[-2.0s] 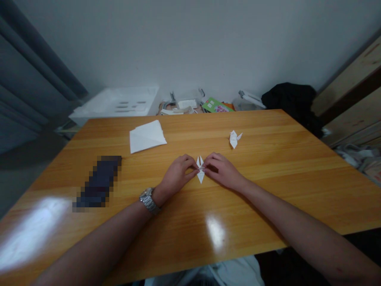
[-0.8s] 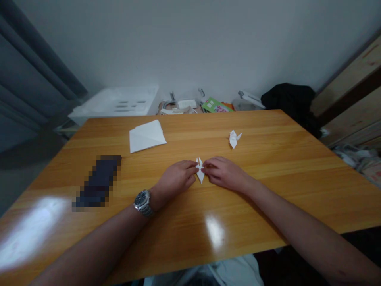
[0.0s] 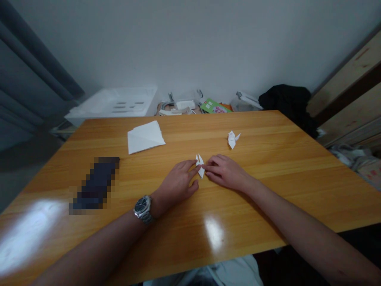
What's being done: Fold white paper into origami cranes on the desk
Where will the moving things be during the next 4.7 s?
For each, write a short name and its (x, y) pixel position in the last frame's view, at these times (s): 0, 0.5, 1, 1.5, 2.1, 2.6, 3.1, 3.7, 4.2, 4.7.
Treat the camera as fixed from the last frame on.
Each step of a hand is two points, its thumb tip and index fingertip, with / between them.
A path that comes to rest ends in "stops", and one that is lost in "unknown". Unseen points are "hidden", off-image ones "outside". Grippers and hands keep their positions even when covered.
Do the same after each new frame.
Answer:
white origami crane: (201, 166) (200, 167) (200, 168) (202, 167) (204, 167) (203, 171) (206, 173) (207, 175) stops
left hand: (197, 181)/(202, 167) (199, 182)/(201, 168) (200, 183)/(201, 168) (201, 177)/(204, 170) (196, 168)/(198, 161) (199, 165)/(199, 162) (199, 166)/(198, 165) (198, 167)/(198, 167) (198, 167)/(197, 168) (199, 171)/(197, 168)
right hand: (208, 174)/(201, 170) (206, 175)/(202, 170) (206, 173)/(203, 172) (203, 170)/(205, 166) (204, 170)/(204, 164) (201, 171)/(201, 172) (202, 169)/(200, 173) (202, 173)/(200, 175) stops

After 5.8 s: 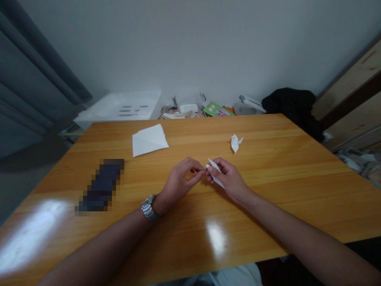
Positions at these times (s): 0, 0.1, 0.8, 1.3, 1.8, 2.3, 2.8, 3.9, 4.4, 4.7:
white origami crane: (214, 172) (214, 173) (214, 174) (213, 172) (213, 172) (208, 170) (204, 168) stops
left hand: (204, 172)/(203, 172) (205, 172)/(203, 172) (205, 171)/(203, 171) (205, 172)/(204, 174) (205, 173)/(204, 175) (201, 166)/(199, 167) (198, 163)/(197, 167) (198, 163)/(196, 169) (199, 164)/(196, 168) (189, 157)/(197, 160)

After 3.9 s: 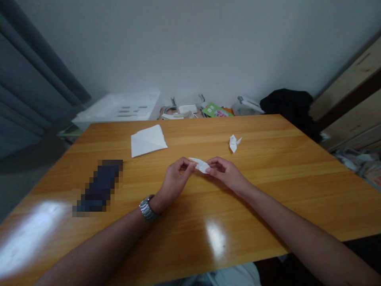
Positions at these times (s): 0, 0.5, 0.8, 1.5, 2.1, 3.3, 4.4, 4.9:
white origami crane: (202, 166) (202, 164) (202, 166) (204, 166) (203, 167) (202, 166) (235, 138) (254, 131)
left hand: (196, 164)/(194, 170) (198, 164)/(195, 169) (188, 158)/(195, 160) (199, 166)/(197, 170) (195, 164)/(193, 169) (194, 163)/(192, 167) (192, 163)/(193, 163) (193, 164)/(194, 166)
right hand: (206, 170)/(206, 166) (208, 166)/(211, 168) (209, 166)/(210, 166) (209, 166)/(210, 166) (209, 164)/(211, 168) (210, 165)/(212, 168) (241, 138)/(241, 141) (260, 131)/(261, 133)

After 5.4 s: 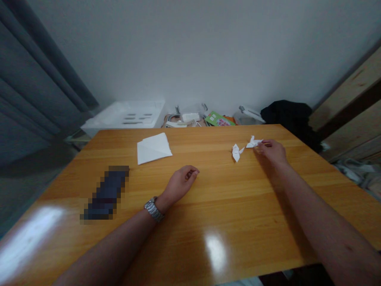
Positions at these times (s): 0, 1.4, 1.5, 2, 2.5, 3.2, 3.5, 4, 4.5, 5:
white paper sheet: (154, 149) (154, 149) (154, 149) (155, 148) (155, 148) (158, 143) (196, 176) (200, 180) stops
left hand: (198, 173)/(199, 174) (192, 169)/(194, 169) (186, 164)/(186, 164) (161, 159)/(157, 154) (159, 151)/(157, 153) (163, 144)/(162, 142) (193, 190)/(198, 187) (201, 201)/(204, 195) (199, 182)/(199, 173) (199, 186)/(195, 167)
right hand: (259, 142)/(261, 145) (211, 168)/(216, 174) (211, 168)/(216, 174) (211, 167)/(215, 174) (211, 167)/(216, 173) (211, 166)/(216, 174) (214, 162)/(218, 170) (209, 171)/(205, 165) (205, 178)/(201, 169) (202, 180)/(197, 166)

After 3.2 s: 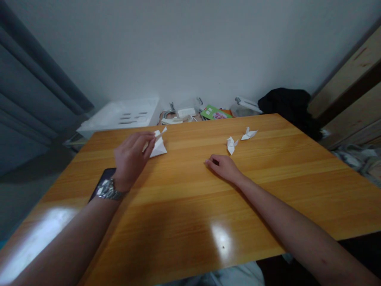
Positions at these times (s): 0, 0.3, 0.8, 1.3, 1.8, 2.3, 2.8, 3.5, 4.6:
white paper sheet: (149, 141) (189, 172) (195, 175) (195, 176) (194, 176) (194, 176) (195, 176) (193, 173) (194, 170)
left hand: (155, 142)/(154, 140) (188, 185)/(193, 181) (198, 195)/(201, 189) (195, 177)/(194, 169) (195, 181)/(191, 163) (192, 178)/(190, 162) (193, 178)/(189, 162) (195, 182)/(188, 162) (188, 175)/(191, 173)
right hand: (207, 161)/(213, 168) (209, 157)/(214, 164) (204, 166)/(200, 160) (202, 173)/(197, 165) (198, 175)/(193, 162) (195, 180)/(194, 163) (201, 175)/(201, 158) (205, 186)/(198, 170) (208, 174)/(203, 170)

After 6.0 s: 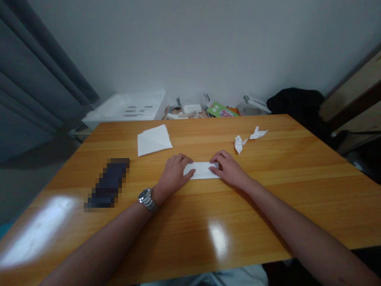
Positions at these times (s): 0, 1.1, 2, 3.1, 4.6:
left hand: (194, 170)/(193, 163) (192, 165)/(192, 159) (189, 162)/(190, 158) (189, 162)/(190, 159) (190, 165)/(193, 163)

